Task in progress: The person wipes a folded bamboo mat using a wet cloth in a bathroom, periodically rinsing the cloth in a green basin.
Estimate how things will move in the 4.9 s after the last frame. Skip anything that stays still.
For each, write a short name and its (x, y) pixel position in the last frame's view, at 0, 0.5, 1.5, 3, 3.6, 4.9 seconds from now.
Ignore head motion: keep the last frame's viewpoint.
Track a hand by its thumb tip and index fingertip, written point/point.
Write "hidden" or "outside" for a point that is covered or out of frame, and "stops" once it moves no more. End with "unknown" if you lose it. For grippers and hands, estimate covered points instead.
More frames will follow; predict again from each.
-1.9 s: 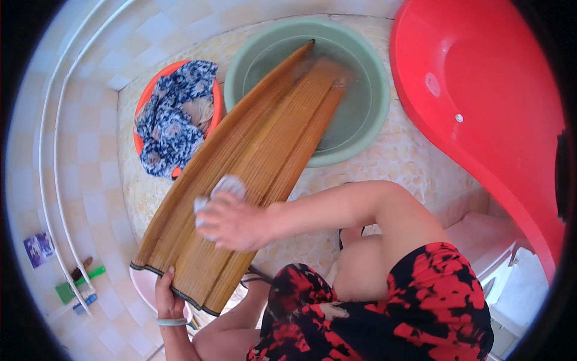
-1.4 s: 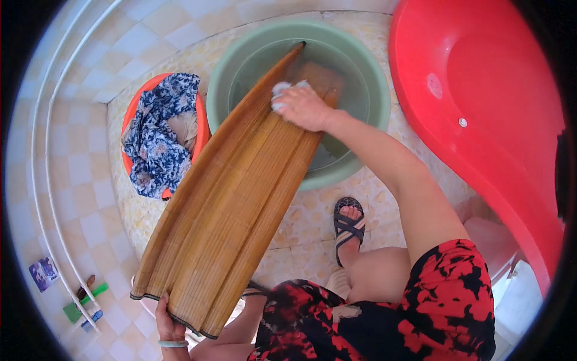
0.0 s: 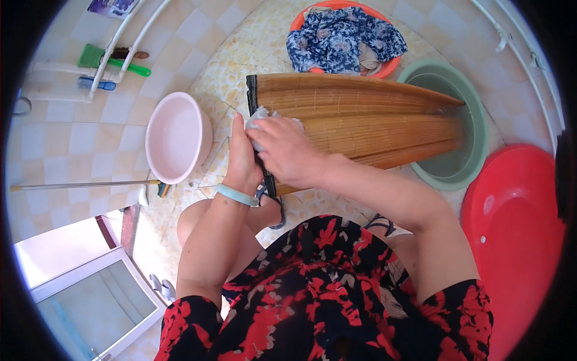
folded bamboo mat: (359, 124) (342, 126) (359, 119) (343, 126) (346, 120) (354, 126)
small white cloth: (263, 124) (346, 109) (267, 120) (452, 119) (263, 119) (455, 129)
left hand: (238, 115)/(274, 116) (243, 105)/(283, 106) (237, 104)/(269, 107) (231, 116)/(256, 120) (233, 108)/(267, 109) (238, 120)/(247, 123)
right hand: (266, 152)/(254, 131) (344, 109)/(343, 108) (258, 153)/(255, 133) (448, 123)/(449, 119) (277, 121)/(274, 112) (449, 128)/(453, 127)

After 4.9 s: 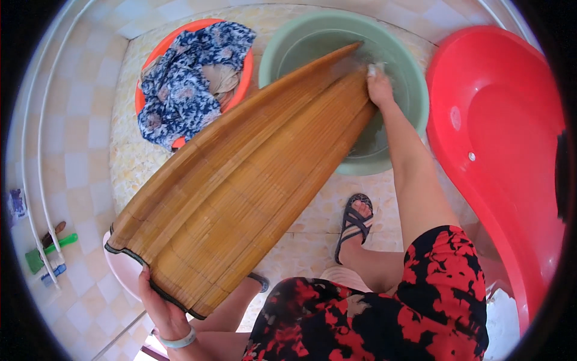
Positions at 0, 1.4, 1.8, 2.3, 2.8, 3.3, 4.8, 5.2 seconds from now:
folded bamboo mat: (251, 171) (243, 188) (235, 196) (237, 177) (249, 170) (266, 168) (225, 202) (216, 208)
small white cloth: (375, 70) (351, 130) (345, 130) (331, 129) (370, 99) (383, 119) (333, 89) (191, 214)
left hand: (142, 266)/(153, 256) (126, 274)/(128, 259) (136, 260)/(140, 251) (147, 272)/(144, 266) (118, 282)/(115, 269) (156, 307)/(155, 287) (179, 289)/(160, 260) (179, 285)/(160, 253)
right hand: (367, 74)/(371, 68) (347, 138)/(341, 117) (345, 134)/(334, 116) (336, 130)/(328, 113) (361, 79)/(361, 81) (382, 98)/(383, 96) (339, 102)/(332, 88) (220, 230)/(188, 208)

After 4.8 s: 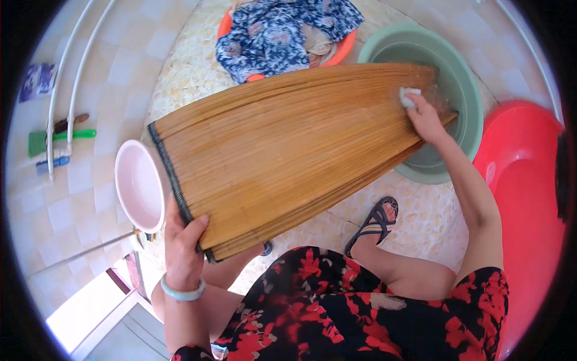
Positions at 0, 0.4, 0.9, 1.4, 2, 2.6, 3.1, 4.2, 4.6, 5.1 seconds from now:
folded bamboo mat: (296, 146) (298, 145) (278, 154) (289, 145) (294, 141) (299, 137) (302, 140) (305, 140) (288, 152) (295, 149)
small white cloth: (409, 97) (256, 144) (350, 131) (193, 187) (186, 148) (198, 153) (221, 146) (178, 176) (343, 113) (206, 164)
left hand: (205, 218)/(193, 181) (208, 213)/(200, 172) (199, 198)/(208, 168) (155, 182)/(194, 166) (202, 178)/(195, 155) (202, 181)/(195, 156) (203, 185)/(195, 157) (201, 195)/(194, 161) (206, 194)/(199, 159) (207, 196)/(201, 161)
right hand: (411, 109)/(408, 95) (279, 171)/(256, 137) (349, 138)/(344, 122) (195, 193)/(190, 178) (196, 153)/(193, 133) (209, 160)/(204, 145) (225, 157)/(220, 143) (192, 186)/(182, 169) (334, 119)/(338, 103) (221, 175)/(213, 159)

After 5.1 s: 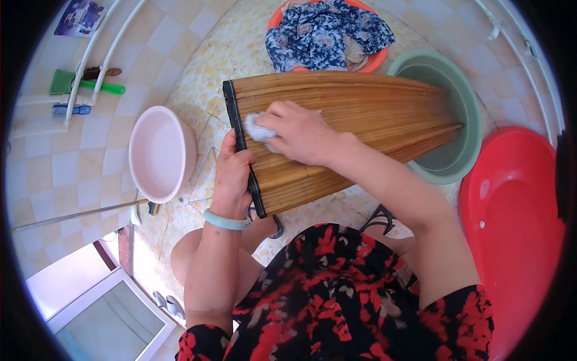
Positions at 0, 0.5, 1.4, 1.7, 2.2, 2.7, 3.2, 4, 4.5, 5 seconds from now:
folded bamboo mat: (341, 128) (336, 134) (331, 133) (327, 140) (329, 136) (330, 137) (328, 133) (335, 137) stops
small white cloth: (261, 128) (326, 120) (327, 135) (327, 139) (312, 151) (320, 148) (331, 148) (322, 154) (315, 155) (315, 155)
left hand: (256, 157)/(254, 126) (259, 131)/(258, 124) (256, 134)/(257, 129) (260, 140)/(262, 130) (267, 142)/(270, 130) (267, 141)/(271, 129) (271, 140)/(276, 127) stops
right hand: (273, 140)/(267, 125) (322, 132)/(327, 115) (291, 127)/(308, 123) (287, 124)/(310, 123) (276, 130)/(297, 135) (284, 129)/(306, 134) (298, 126)/(324, 135) (288, 129)/(310, 141) (285, 129)/(302, 142) (285, 130)/(302, 143)

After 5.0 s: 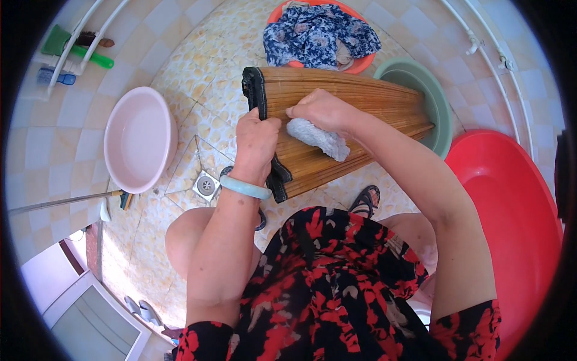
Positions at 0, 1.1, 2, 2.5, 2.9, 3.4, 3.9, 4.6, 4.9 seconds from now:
small white cloth: (319, 138) (316, 139) (327, 132) (320, 133) (314, 136) (352, 113) (254, 101) (259, 97) (341, 105)
left hand: (279, 120)/(282, 109) (279, 119)/(282, 108) (281, 119)/(283, 104) (279, 120)/(281, 104) (276, 120)/(277, 105) (274, 118)/(274, 105) (239, 100)/(256, 96) (226, 93)/(263, 98) (227, 90)/(266, 98)
right hand: (292, 113)/(306, 126) (292, 113)/(304, 127) (299, 105)/(313, 118) (294, 108)/(305, 116) (288, 111)/(299, 122) (348, 80)/(345, 92) (259, 114)/(253, 95) (274, 122)/(261, 100) (340, 107)/(337, 95)

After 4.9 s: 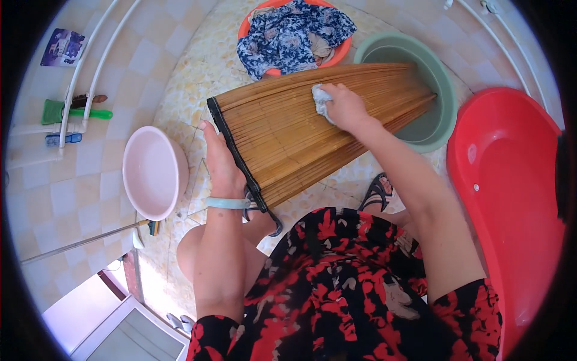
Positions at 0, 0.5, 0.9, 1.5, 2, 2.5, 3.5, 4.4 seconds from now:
folded bamboo mat: (316, 123) (330, 118) (330, 114) (319, 122) (317, 125) (311, 122) (318, 123) (318, 124)
small white cloth: (322, 101) (283, 113) (308, 94) (398, 81) (412, 79) (357, 90) (367, 74) (317, 89)
left hand: (201, 122)/(243, 116) (210, 120)/(240, 117) (222, 125)/(228, 127) (208, 134)/(211, 139) (215, 135)/(219, 139) (221, 129)/(233, 130) (226, 141)/(225, 130) (211, 138)/(222, 128)
right hand: (322, 103)/(315, 91) (283, 116)/(278, 98) (297, 120)/(304, 95) (394, 87)/(401, 81) (413, 85)/(420, 78) (356, 92)/(361, 81) (366, 76)/(372, 71) (327, 96)/(321, 82)

